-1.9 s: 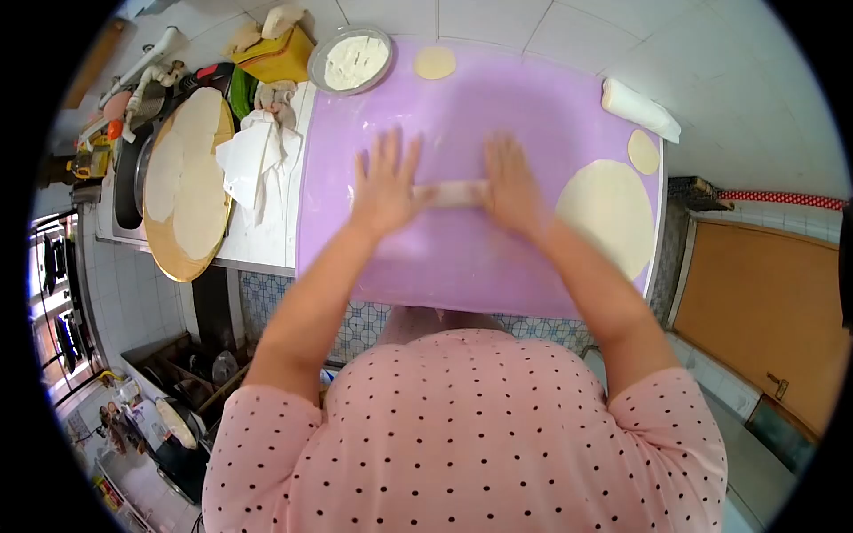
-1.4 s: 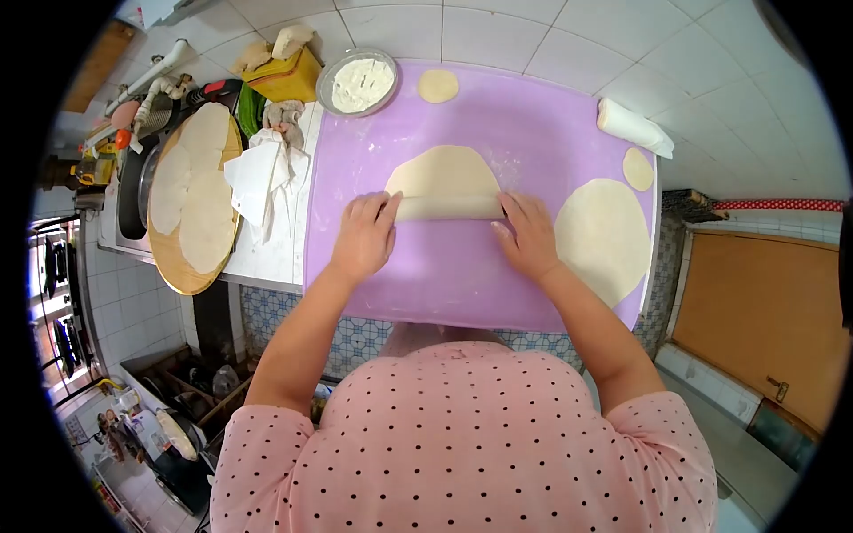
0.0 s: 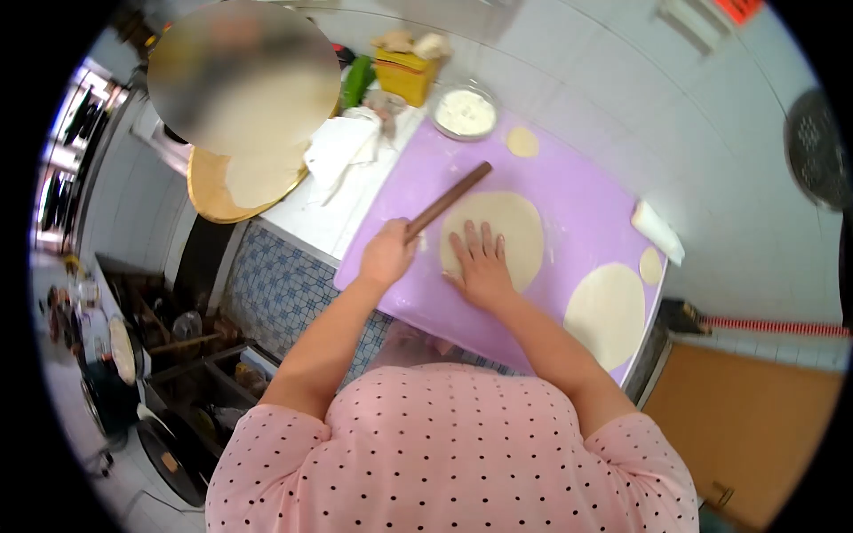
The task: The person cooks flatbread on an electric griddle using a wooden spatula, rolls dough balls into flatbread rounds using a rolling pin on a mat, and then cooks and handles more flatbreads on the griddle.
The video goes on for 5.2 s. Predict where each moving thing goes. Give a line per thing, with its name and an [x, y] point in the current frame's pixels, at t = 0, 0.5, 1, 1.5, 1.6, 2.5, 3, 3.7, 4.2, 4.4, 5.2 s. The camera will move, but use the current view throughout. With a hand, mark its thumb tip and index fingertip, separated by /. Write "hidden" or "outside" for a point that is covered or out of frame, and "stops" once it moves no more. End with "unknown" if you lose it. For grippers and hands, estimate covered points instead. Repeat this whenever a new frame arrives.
wooden rolling pin: [441, 205] [419, 224] hidden hidden hidden hidden hidden hidden hidden hidden hidden
raw dough round: [496, 239] [466, 252] hidden hidden hidden hidden hidden hidden hidden hidden hidden
wooden spatula: hidden [201, 492] [197, 493] [200, 489] [200, 490] [146, 497] [134, 500] [176, 509] [200, 531] [190, 509] [185, 486]
black griddle lid: hidden [176, 460] [176, 460] [177, 463] [178, 462] [149, 485] [148, 497] stops
cooked flatbread: hidden [151, 409] [151, 409] [151, 409] [151, 409] [151, 409] [151, 409] [151, 409] [163, 458] [168, 434] [176, 428]
left hand: [415, 238]/[406, 228] [313, 316]/[293, 294] [203, 482]/[201, 488] [206, 482]/[210, 477] [206, 483]/[209, 478] [154, 507]/[156, 497] [140, 500]/[141, 494] [182, 507]/[184, 501] [206, 522]/[207, 517] [202, 505]/[205, 505] [199, 492]/[201, 491]
right hand: [451, 273]/[462, 232] [345, 261]/[338, 220] [174, 394]/[160, 380] [165, 463]/[163, 468] [169, 466]/[167, 472] [117, 489]/[130, 484] [104, 474]/[121, 479] [128, 432]/[126, 446] [136, 446]/[141, 446] [138, 433]/[142, 429] [149, 413]/[149, 408]

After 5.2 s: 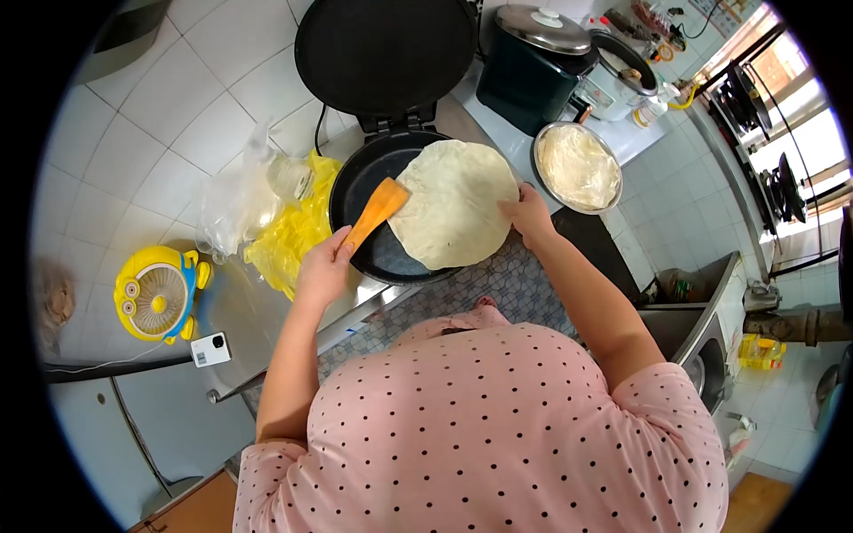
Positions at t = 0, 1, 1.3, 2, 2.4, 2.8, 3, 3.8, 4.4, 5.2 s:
wooden spatula: [369, 221] [373, 264] [388, 221] [393, 219] [392, 222] [392, 223] [392, 222] [350, 229] [363, 220] [381, 214]
cooked flatbread: [453, 204] [443, 214] [436, 215] [439, 212] [437, 215] [437, 216] [437, 215] [452, 210] [495, 207] [573, 127]
left hand: [351, 245]/[350, 232] [357, 277]/[360, 262] [386, 246]/[379, 227] [386, 250]/[382, 231] [386, 249]/[379, 236] [386, 251]/[382, 233] [385, 250]/[381, 234] [348, 260]/[339, 235] [421, 216]/[398, 200] [559, 155]/[549, 156]
right hand: [499, 203]/[503, 189] [501, 202]/[514, 180] [492, 208]/[506, 189] [490, 214]/[506, 191] [486, 210]/[501, 187] [486, 213]/[502, 193] [486, 215]/[503, 192] [510, 191]/[503, 174] [548, 194]/[537, 180] [580, 184]/[579, 159]

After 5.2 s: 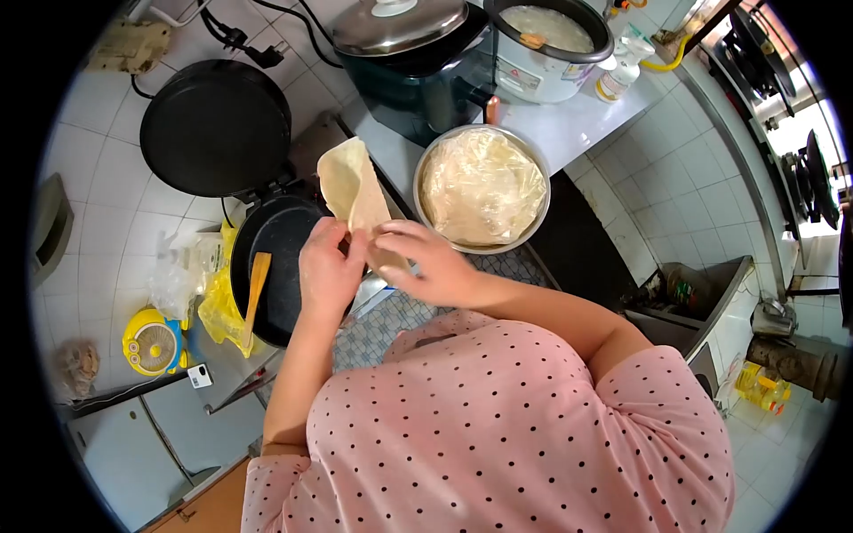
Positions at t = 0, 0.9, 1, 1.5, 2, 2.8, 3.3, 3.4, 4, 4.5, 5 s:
cooked flatbread: [357, 197] [423, 153] [431, 149] [519, 160] [502, 168] [485, 182] [477, 186] [477, 186] hidden hidden hidden
clear plastic cover: [481, 187] [492, 175] [494, 174] [528, 123] [527, 124] [501, 128] [490, 163] [484, 176] [489, 176] [475, 180] [387, 232]
left hand: [358, 233]/[351, 235] [416, 186]/[405, 191] [423, 183]/[413, 186] [491, 189]/[487, 189] [488, 186]/[476, 186] [483, 187]/[488, 162] [456, 198]/[451, 174] [429, 203]/[418, 190] [456, 189]/[454, 177] [472, 212]/[482, 188] [255, 325]/[241, 316]
right hand: [399, 261]/[389, 230] [484, 204]/[480, 185] [491, 194]/[491, 182] [549, 109]/[546, 108] [549, 119]/[547, 111] [528, 142]/[517, 142] [494, 209]/[492, 200] [492, 227]/[494, 221] [473, 241]/[467, 230] [496, 238]/[483, 221] [382, 300]/[373, 286]

